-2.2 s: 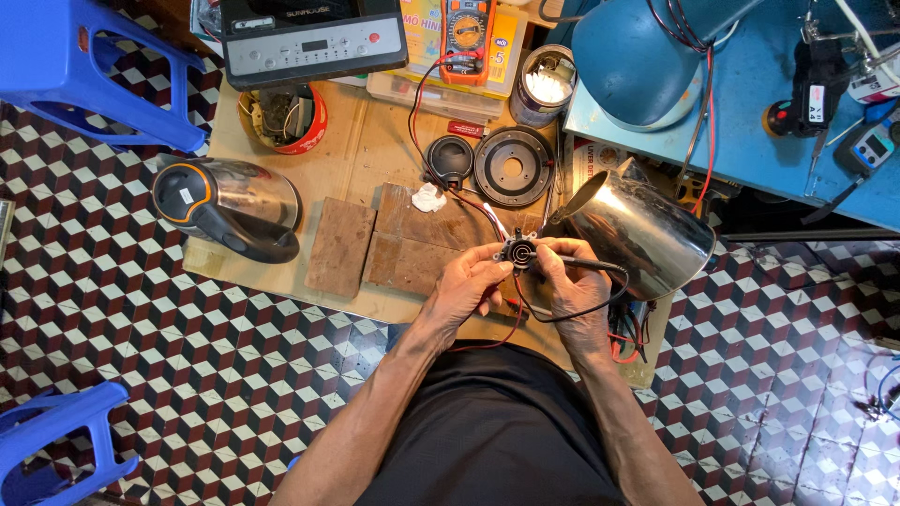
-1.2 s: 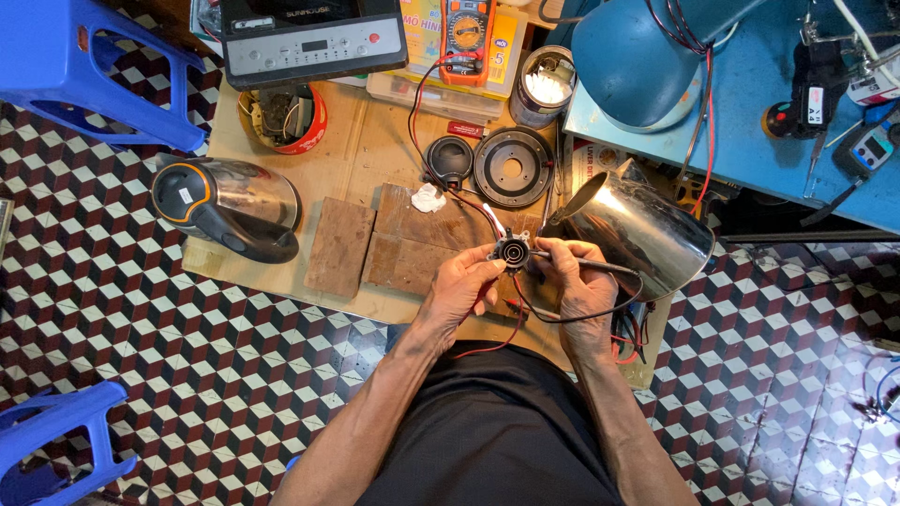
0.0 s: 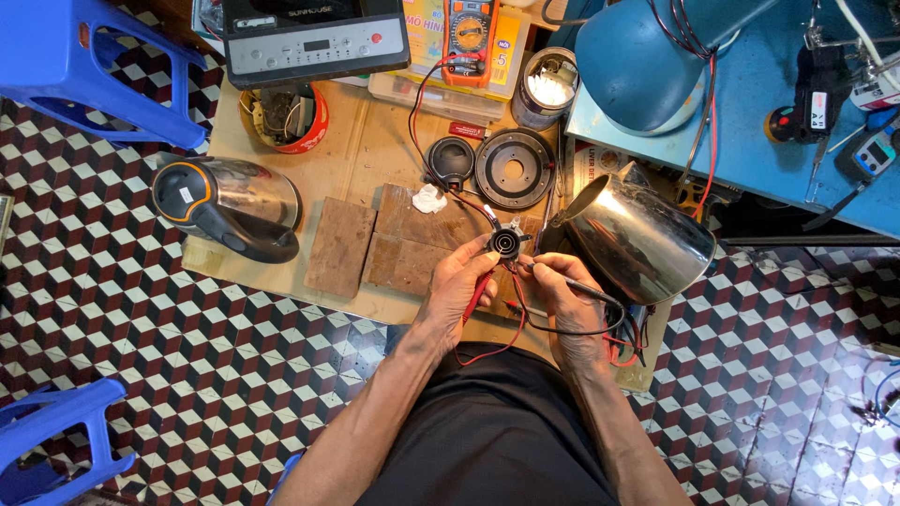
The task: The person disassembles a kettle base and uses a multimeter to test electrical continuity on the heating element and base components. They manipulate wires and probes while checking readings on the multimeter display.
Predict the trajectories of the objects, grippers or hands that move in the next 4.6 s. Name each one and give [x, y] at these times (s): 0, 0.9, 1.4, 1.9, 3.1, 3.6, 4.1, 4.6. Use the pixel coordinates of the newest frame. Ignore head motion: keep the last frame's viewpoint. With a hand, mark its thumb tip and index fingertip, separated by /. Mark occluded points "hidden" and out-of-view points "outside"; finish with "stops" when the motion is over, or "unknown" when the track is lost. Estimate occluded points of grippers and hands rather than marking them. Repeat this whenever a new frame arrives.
black round kettle thermostat coupler: [505, 243] [500, 240] [480, 229] [476, 186] [494, 163] stops
red multimeter probe: [477, 295] [476, 295] [463, 286] [445, 236] [464, 213] stops
black multimeter probe: [571, 282] [565, 281] [541, 267] [529, 256] [511, 222] stops
left hand: [493, 254]/[496, 238] [487, 253]/[487, 240] [468, 243]/[476, 249] [457, 192]/[468, 197] [481, 173]/[486, 168] stops
right hand: [543, 270]/[540, 260] [548, 262]/[534, 256] [524, 302]/[517, 263] [547, 254]/[510, 268] [513, 189]/[509, 181] [514, 191]/[505, 183] stops

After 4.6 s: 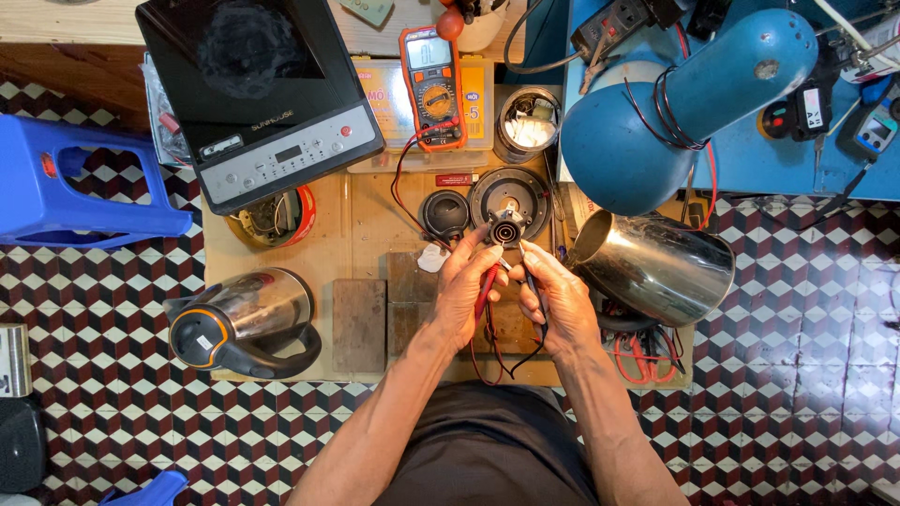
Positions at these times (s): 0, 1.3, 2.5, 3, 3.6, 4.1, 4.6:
black round kettle thermostat coupler: [506, 231] [501, 231] [491, 258] [470, 295] [442, 307] [479, 313] [525, 274]
red multimeter probe: [487, 290] [484, 288] [469, 319] [443, 348] [417, 369] [452, 367] [480, 313]
black multimeter probe: [532, 284] [527, 281] [516, 312] [486, 354] [468, 381] [518, 360] [557, 315]
left hand: [495, 249]/[495, 227] [491, 248]/[490, 226] [479, 278]/[481, 252] [455, 317]/[461, 289] [418, 324]/[451, 318] [458, 324]/[489, 313] [497, 261]/[524, 253]
right hand: [534, 258]/[520, 242] [530, 256]/[516, 239] [522, 288]/[508, 265] [495, 336]/[486, 307] [473, 355]/[471, 326] [490, 355]/[496, 330] [539, 300]/[541, 284]

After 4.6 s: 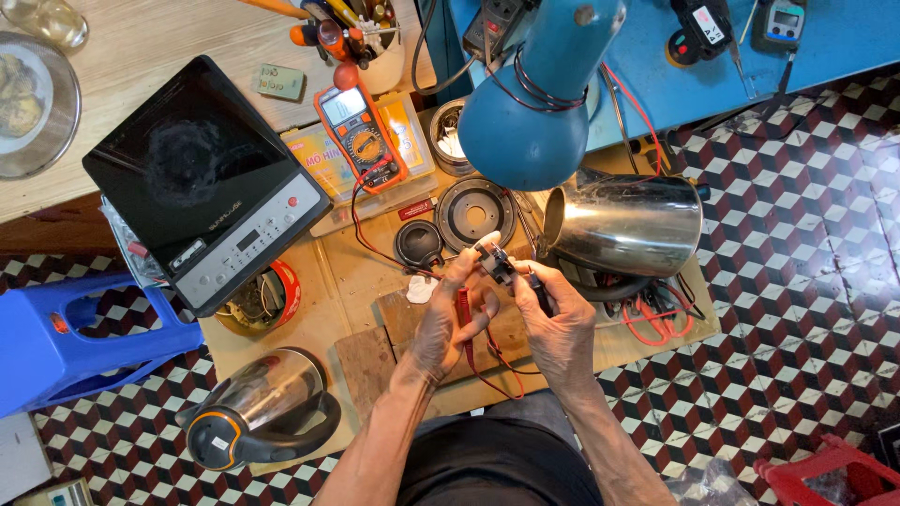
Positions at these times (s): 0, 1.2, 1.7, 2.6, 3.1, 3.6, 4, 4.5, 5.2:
black round kettle thermostat coupler: [496, 263] [502, 251] [505, 252] [498, 254] [464, 246] [471, 249] stops
red multimeter probe: [464, 312] [454, 265] [455, 264] [469, 313] [461, 291] [461, 284] stops
black multimeter probe: [540, 292] [525, 269] hidden hidden [512, 262] [513, 266] stops
left hand: [461, 259]/[492, 242] [493, 244]/[490, 223] [492, 242]/[491, 226] [480, 241]/[494, 231] [444, 236]/[471, 240] [453, 235]/[475, 247] [461, 229]/[484, 241] stops
right hand: [518, 283]/[516, 267] [524, 246]/[509, 244] [527, 245]/[512, 243] [515, 242]/[521, 235] [472, 264]/[489, 225] [476, 265]/[489, 233] [482, 265]/[491, 237] [483, 265]/[491, 246] [483, 263]/[492, 238]

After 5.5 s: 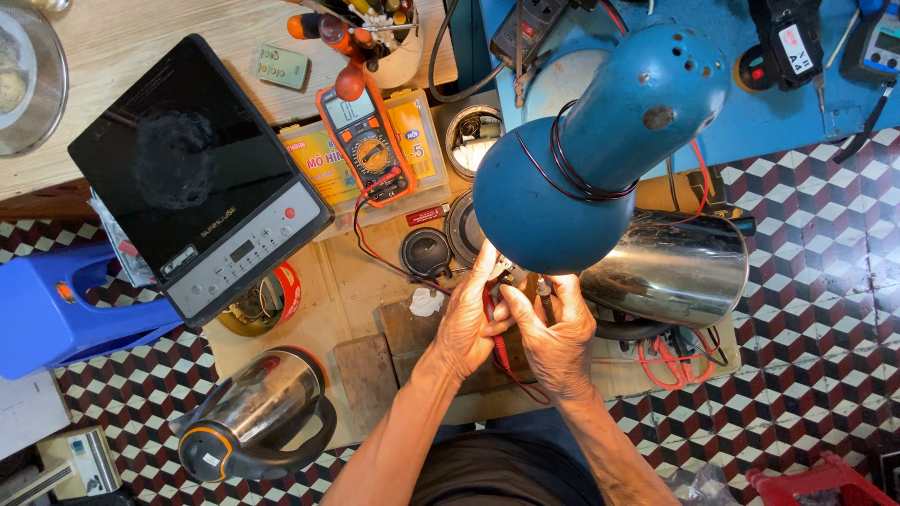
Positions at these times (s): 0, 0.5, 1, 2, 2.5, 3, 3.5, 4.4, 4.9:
black round kettle thermostat coupler: [503, 273] [514, 273] [517, 273] [517, 271] [518, 271] [520, 270] [512, 261] [489, 249] [490, 248]
red multimeter probe: [491, 308] [496, 313] [499, 323] [499, 328] [500, 328] [503, 331] [496, 333] [476, 299] [477, 299]
left hand: [483, 242]/[519, 250] [494, 252]/[522, 250] [497, 251]/[524, 252] [498, 249]/[524, 258] [497, 247]/[526, 248] [499, 242]/[527, 247] [487, 235]/[505, 249] [463, 229]/[495, 240] [464, 231]/[495, 235]
right hand: [507, 292]/[526, 269] [508, 286]/[533, 269] [507, 283]/[524, 263] [507, 281]/[526, 260] [507, 279]/[530, 254] [510, 277]/[538, 247] [497, 269]/[518, 248] [481, 261]/[487, 258] [482, 264]/[489, 261]

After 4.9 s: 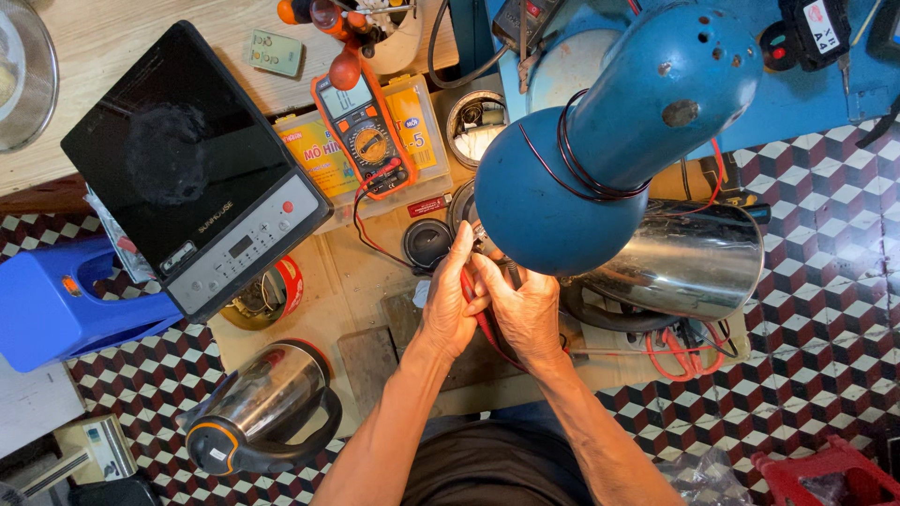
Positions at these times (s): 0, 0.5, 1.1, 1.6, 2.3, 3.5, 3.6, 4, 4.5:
black round kettle thermostat coupler: [487, 245] [478, 281] [453, 363] [463, 390] [475, 367] [497, 399] [486, 398] [448, 406] [417, 422]
red multimeter probe: [474, 298] [450, 337] [411, 388] hidden hidden hidden hidden [417, 441] [394, 462]
black multimeter probe: hidden [514, 316] [507, 415] [496, 439] [501, 383] [525, 411] [516, 409] hidden hidden
left hand: [459, 227]/[491, 231] [452, 292]/[462, 247] [442, 383]/[441, 342] [432, 399]/[436, 358] [428, 368]/[448, 348] [461, 356]/[471, 360] [453, 357]/[465, 362] [430, 427]/[439, 401] [406, 440]/[415, 420]
right hand: [479, 262]/[485, 258] [481, 309]/[495, 262] [513, 377]/[481, 367] [470, 409]/[470, 375] [479, 388]/[487, 355] [505, 415]/[505, 391] [502, 417]/[502, 397] [456, 418]/[453, 392] [515, 159]/[514, 175]

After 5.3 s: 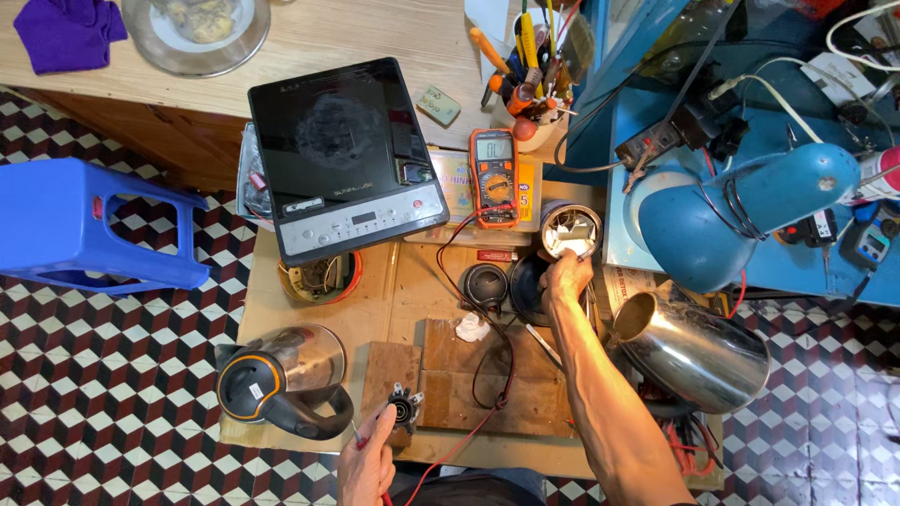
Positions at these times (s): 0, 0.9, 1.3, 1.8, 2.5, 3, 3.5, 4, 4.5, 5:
black round kettle thermostat coupler: [404, 408] [361, 368] [417, 397] [440, 406] [442, 398] [430, 386] [420, 398] [442, 381] [448, 409] [524, 413]
red multimeter probe: [360, 443] [293, 420] [369, 424] [395, 423] [398, 409] [386, 401] [373, 420] [394, 397] [402, 424] [497, 411]
black multimeter probe: hidden [547, 424] [554, 408] [538, 401] [518, 392] [543, 362] [555, 388] [569, 416] [583, 448] [614, 464]
open tin can with white scraps: [570, 233] [515, 403] [510, 395] [510, 395] [510, 395] [510, 395] [510, 395] [510, 395] [510, 395] hidden
black round kettle bottom cover: [532, 290] [532, 290] [532, 290] [532, 290] [532, 290] [532, 290] [546, 271] [537, 325] [516, 415] [519, 421]
left hand: [389, 414]/[397, 409] [340, 388]/[345, 360] [403, 405]/[407, 393] [429, 408]/[433, 397] [431, 399]/[435, 387] [418, 389]/[421, 381] [407, 396]/[409, 391] [428, 385]/[432, 376] [438, 410]/[439, 394] [520, 417]/[507, 399]
right hand: [566, 250]/[568, 242] [533, 419]/[529, 414] [534, 403]/[545, 404] [504, 407]/[508, 400] [506, 398]/[514, 404] [528, 367]/[534, 376] [524, 303]/[525, 291] [549, 380]/[544, 362] [570, 431]/[565, 437] [599, 446]/[589, 439]

